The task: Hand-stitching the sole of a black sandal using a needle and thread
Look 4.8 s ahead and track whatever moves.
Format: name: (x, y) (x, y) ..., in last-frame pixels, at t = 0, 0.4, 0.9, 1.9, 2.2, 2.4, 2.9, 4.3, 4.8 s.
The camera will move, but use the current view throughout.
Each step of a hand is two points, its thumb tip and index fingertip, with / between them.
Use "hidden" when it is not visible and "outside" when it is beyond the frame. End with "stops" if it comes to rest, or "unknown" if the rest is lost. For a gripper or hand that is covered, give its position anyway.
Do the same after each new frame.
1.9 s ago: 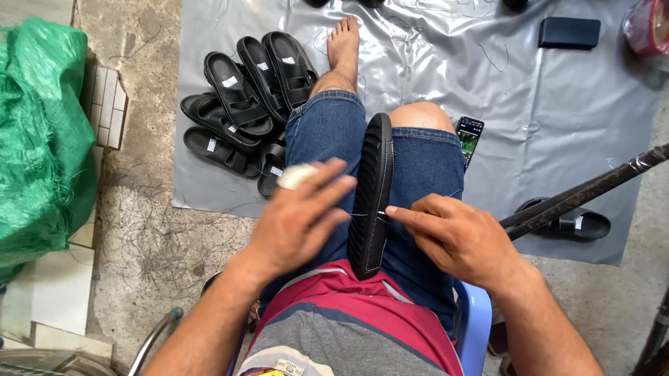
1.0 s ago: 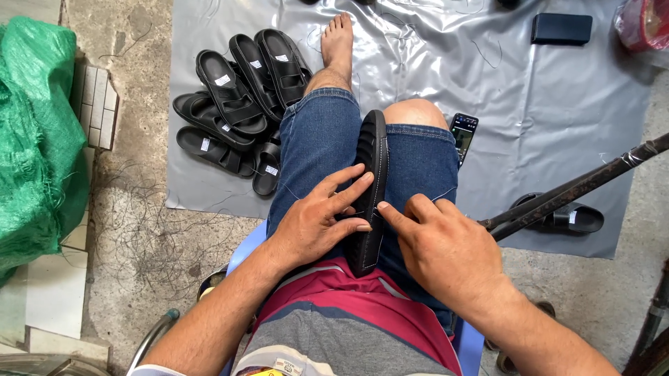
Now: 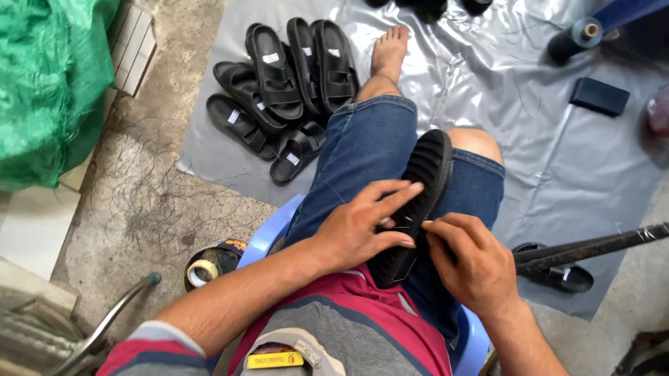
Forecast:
black sandal: (414, 209) (431, 212) (422, 207) (425, 203) (429, 203) (435, 206) (428, 212) stops
stitching awl needle: (408, 229) (420, 221) (413, 220) (461, 235) (466, 234) (457, 233) (433, 231) (448, 234) (451, 239)
thin white thread: (387, 223) (402, 235) (414, 219) (474, 241) (461, 239) (463, 240) (469, 245) (507, 254) (485, 241)
left hand: (410, 244)/(416, 189) (363, 244)/(363, 247) (394, 228)/(396, 201) (437, 245)/(445, 204) (428, 229)/(443, 205) (427, 236)/(449, 215) (409, 251)/(418, 246) (395, 303)/(422, 300) (382, 228)/(415, 212)
right hand: (432, 235)/(429, 222) (449, 244)/(428, 221) (434, 243)/(425, 221) (479, 260)/(475, 221) (448, 244)/(453, 214) (434, 246)/(431, 238) (432, 246)/(438, 236) (436, 224)/(438, 216) (441, 228)/(439, 222)

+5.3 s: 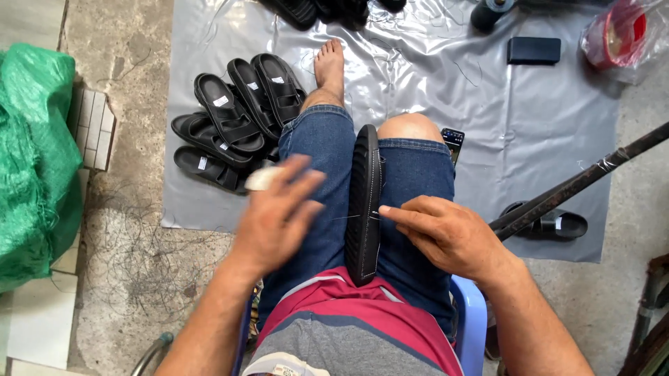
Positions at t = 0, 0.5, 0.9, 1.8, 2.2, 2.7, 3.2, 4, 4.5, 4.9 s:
black sandal: (364, 205) (364, 203) (363, 204) (362, 203) (357, 198) (365, 201) (370, 209) (377, 203) (366, 205) (365, 208)
stitching awl needle: (377, 212) (373, 211) (372, 211) (371, 212) (364, 209) hidden hidden (368, 209) (362, 209) (384, 214)
thin white thread: (350, 217) (350, 217) (350, 217) hidden hidden hidden hidden (386, 197) (353, 207) hidden
left hand: (317, 205)/(321, 175) (361, 230)/(361, 181) (360, 228)/(360, 181) (363, 225)/(361, 179) (354, 222)/(352, 176) (368, 232)/(372, 182) (354, 239)/(349, 190) (350, 209)/(348, 200) (341, 216)/(346, 180) (347, 220)/(374, 188)
right hand: (401, 226)/(386, 211) (403, 223)/(380, 211) (405, 220)/(378, 210) (399, 225)/(376, 210) (385, 219)/(371, 212) (390, 221)/(382, 205) (379, 236)/(372, 210) (389, 230)/(378, 202) (385, 225)/(371, 204) (412, 240)/(385, 204)

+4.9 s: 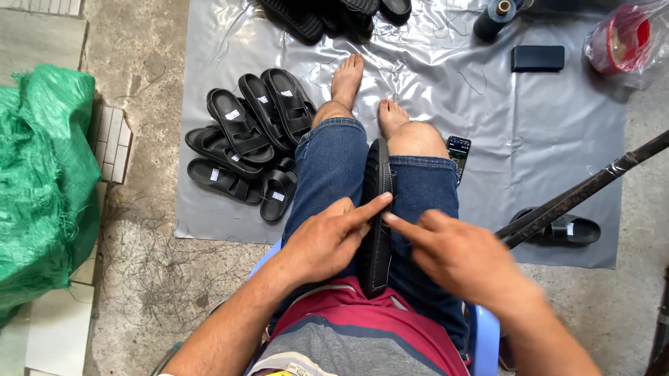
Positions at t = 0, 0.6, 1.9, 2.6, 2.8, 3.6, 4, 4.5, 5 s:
stitching awl needle: (395, 223) (422, 230) (410, 243) (403, 233) (401, 230) (421, 225) (407, 223) (389, 220) (389, 222)
thin white thread: hidden hidden (401, 237) (399, 234) (382, 240) (376, 226) (360, 226) (389, 227) (389, 227)
left hand: (360, 230)/(384, 198) (382, 248)/(384, 196) (394, 272)/(398, 265) (359, 254)/(369, 212) (355, 245)/(365, 218) (364, 238)/(378, 214) (262, 189)/(271, 212) (379, 242)/(384, 191) (380, 242)/(383, 190)
right hand: (424, 248)/(396, 213) (404, 231)/(405, 223) (414, 249)/(418, 246) (491, 213)/(496, 197) (408, 230)/(408, 225) (404, 221)/(401, 214) (428, 238)/(411, 209) (424, 235)/(397, 221) (423, 238)/(396, 219)

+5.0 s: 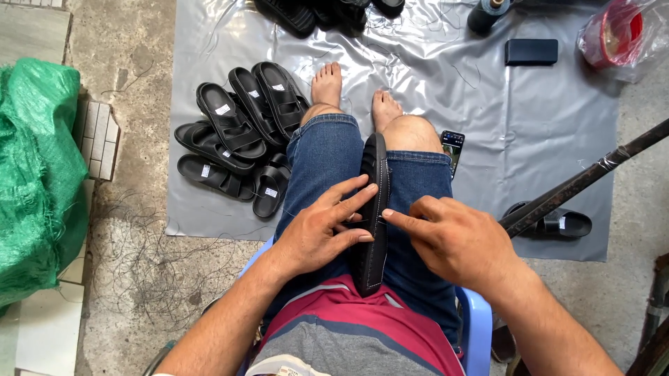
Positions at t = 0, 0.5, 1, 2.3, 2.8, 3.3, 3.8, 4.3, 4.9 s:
stitching awl needle: (380, 217) (378, 216) (376, 216) hidden (410, 209) (391, 221) (382, 235) (394, 232) (390, 232)
thin white thread: (379, 223) (379, 223) (379, 223) hidden (401, 219) (385, 224) (382, 241) stops
left hand: (371, 238)/(373, 185) (375, 236)/(372, 185) (379, 234)/(376, 180) (343, 226)/(385, 193) (392, 234)/(390, 199) (368, 242)/(374, 238) (373, 254)/(377, 249) (372, 259)/(376, 254) (343, 235)/(355, 222)
right hand: (414, 233)/(387, 215) (404, 227)/(386, 216) (397, 220)/(390, 212) (413, 238)/(382, 217) (438, 235)/(419, 204) (390, 235)/(395, 240) (390, 240)/(390, 231) (396, 246)/(396, 248) (401, 232)/(394, 226)

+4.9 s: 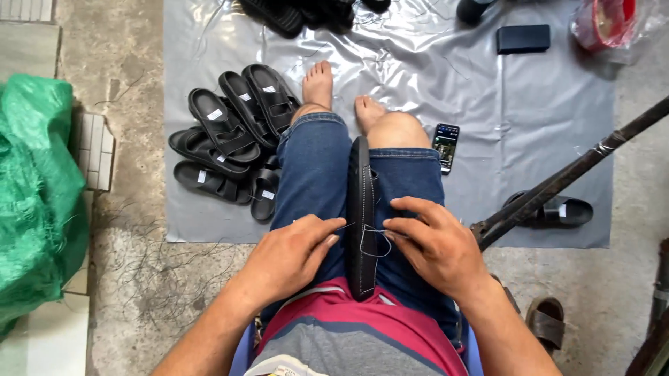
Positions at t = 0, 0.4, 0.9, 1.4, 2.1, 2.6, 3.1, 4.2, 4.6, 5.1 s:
stitching awl needle: (380, 231) (392, 219) (394, 220) (375, 217) (366, 218) (366, 219) (371, 216) (356, 213) (385, 216) (421, 220)
thin white thread: (373, 240) (358, 227) (367, 221) (325, 224) (325, 224) hidden hidden (352, 215) (369, 214) (391, 214)
left hand: (333, 235)/(345, 222) (290, 282)/(317, 286) (343, 233)/(356, 211) (258, 192)/(253, 175) (355, 237)/(352, 184) (361, 236)/(359, 186) (363, 233)/(355, 180) (345, 222)/(345, 199) (334, 230)/(369, 185) (368, 242)/(367, 189)
right hand: (392, 230)/(384, 224) (373, 210)/(369, 204) (375, 212)/(371, 207) (405, 232)/(385, 214) (401, 230)/(372, 217) (394, 239)/(373, 214) (391, 221)/(377, 215) (381, 229)/(366, 203) (388, 231)/(369, 210) (418, 246)/(419, 180)

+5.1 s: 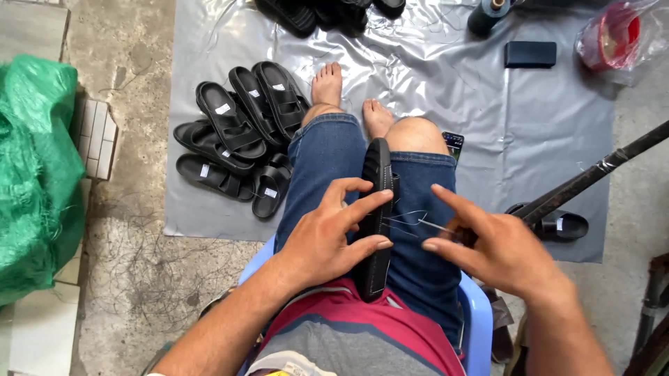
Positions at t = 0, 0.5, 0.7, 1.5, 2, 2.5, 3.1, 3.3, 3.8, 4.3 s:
black sandal: (374, 219) (389, 220) (389, 222) (382, 223) (384, 222) (380, 222) (378, 221) stops
stitching awl needle: (437, 227) (403, 230) (390, 231) (411, 219) (418, 221) (418, 221) (389, 213) stops
thin white thread: (406, 219) (392, 226) (384, 234) (387, 232) (390, 216) (368, 219) (329, 211) (326, 218) hidden hidden
left hand: (386, 246)/(388, 193) (375, 234)/(383, 228) (375, 248)/(385, 243) (349, 231)/(360, 219) (367, 256)/(384, 220) (354, 232)/(373, 203) (229, 178)/(231, 220) (238, 214)/(227, 212) (380, 236)/(381, 184) (380, 237)/(380, 184)
right hand: (433, 252)/(436, 187) (395, 239)/(411, 250) (396, 238)/(400, 235) (399, 213)/(396, 206) (399, 208)/(396, 203) (402, 213)/(397, 206) (421, 223)/(397, 208) (419, 223)/(394, 213) (426, 225)/(396, 211) (413, 227)/(396, 211)

